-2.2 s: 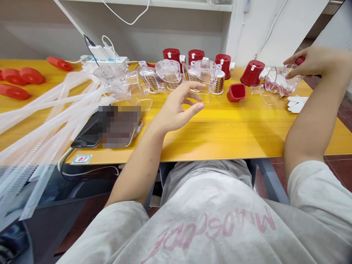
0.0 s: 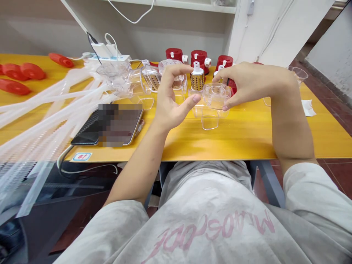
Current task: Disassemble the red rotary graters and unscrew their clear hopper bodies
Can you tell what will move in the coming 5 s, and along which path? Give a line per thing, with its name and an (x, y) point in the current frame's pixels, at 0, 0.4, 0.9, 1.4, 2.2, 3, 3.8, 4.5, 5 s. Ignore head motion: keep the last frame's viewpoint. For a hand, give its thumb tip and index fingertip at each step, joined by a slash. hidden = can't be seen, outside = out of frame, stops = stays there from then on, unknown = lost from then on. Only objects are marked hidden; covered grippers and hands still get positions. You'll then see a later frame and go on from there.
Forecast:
red and black screwdriver: (231, 85) (233, 89) hidden hidden (218, 38) (210, 39) (209, 40) (210, 39) (217, 39)
clear plastic hopper body: (210, 104) (210, 116) stops
left hand: (201, 99)/(199, 70) (208, 108)/(213, 88) (195, 111)/(214, 90) (211, 116)/(215, 97) (209, 118)/(215, 95) (210, 120)/(215, 96) (209, 121)/(213, 97) (208, 120)/(216, 98) (209, 120)/(216, 98)
right hand: (222, 109)/(216, 89) (221, 122)/(215, 100) unknown

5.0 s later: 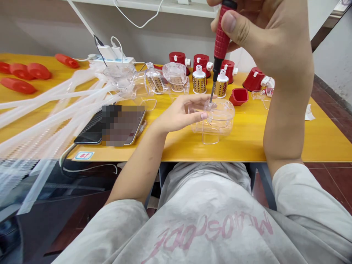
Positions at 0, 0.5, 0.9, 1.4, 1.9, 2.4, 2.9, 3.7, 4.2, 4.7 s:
red and black screwdriver: (221, 46) (216, 47) (218, 45) (217, 46) (215, 46) (214, 47) (214, 47) stops
right hand: (219, 15)/(204, 6) outside/(204, 8) (210, 15)/(206, 6) (208, 18)/outside (201, 17)/(198, 1) (201, 11)/(198, 6) (204, 5)/(197, 5) (211, 22)/outside (217, 25)/(208, 4) (217, 31)/outside

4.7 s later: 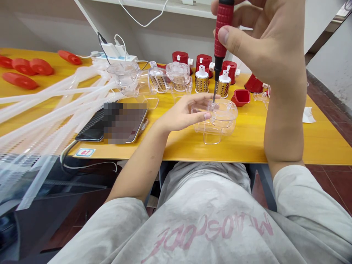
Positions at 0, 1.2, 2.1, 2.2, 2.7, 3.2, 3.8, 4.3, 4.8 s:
left hand: (214, 121)/(221, 100) (211, 120)/(214, 101) (212, 120)/(211, 102) stops
right hand: (224, 34)/(226, 2) (224, 32)/outside (228, 34)/(220, 9) (234, 33)/(218, 1) (234, 32)/(215, 2) (238, 38)/outside (229, 22)/outside (236, 36)/outside (224, 34)/(212, 2)

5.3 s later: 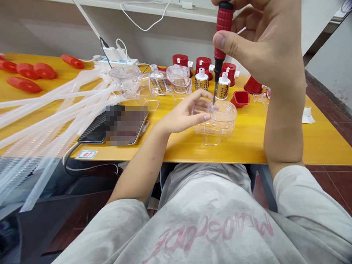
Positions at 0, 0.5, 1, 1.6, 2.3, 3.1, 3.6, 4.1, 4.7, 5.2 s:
red and black screwdriver: (221, 50) (220, 50) (221, 49) (220, 49) (221, 48) (235, 38) (257, 48) (249, 65) (249, 66) (262, 38)
left hand: (213, 120)/(211, 103) (213, 120)/(211, 103) (212, 121)/(211, 103) (212, 121)/(211, 104) (213, 121)/(211, 103) (211, 122)/(213, 93) (212, 121)/(215, 95) (212, 121)/(214, 96) (212, 121)/(214, 97) (213, 121)/(217, 102)
right hand: (221, 41)/(212, 7) (216, 38)/(211, 9) (222, 46)/(211, 2) (222, 42)/outside (233, 46)/outside (238, 29)/outside (258, 50)/(248, 27) (238, 62)/(243, 54) (236, 70)/(245, 57) (269, 20)/outside

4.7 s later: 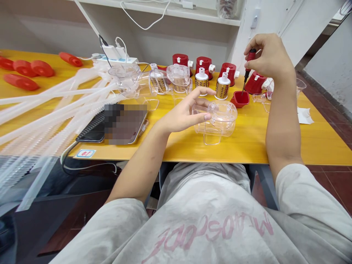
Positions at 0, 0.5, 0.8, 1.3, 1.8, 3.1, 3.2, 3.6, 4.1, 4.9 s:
red and black screwdriver: (249, 66) (262, 39) (249, 50) (245, 57) (252, 60) (237, 59) (238, 59) (252, 59) (245, 60) (243, 56)
left hand: (212, 121)/(214, 96) (213, 121)/(217, 101) stops
right hand: (236, 70)/(245, 57) (270, 21)/outside (240, 45)/(240, 15) (226, 68)/(236, 36) (233, 78)/(246, 51) (227, 70)/(217, 28) (223, 75)/(218, 32) (234, 75)/(248, 48) (234, 81)/(225, 37) (236, 64)/(220, 21)

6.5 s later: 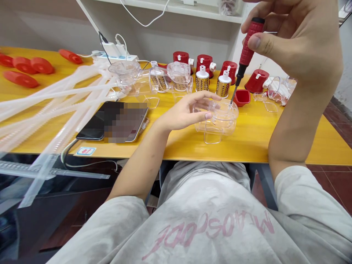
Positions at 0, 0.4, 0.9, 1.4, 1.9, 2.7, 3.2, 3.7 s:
right hand: (239, 47)/outside (237, 54)/(239, 17) (242, 49)/(241, 21) (242, 51)/(242, 21) (242, 51)/(241, 17) (254, 56)/(239, 13) (251, 56)/(239, 15) (243, 60)/(239, 14)

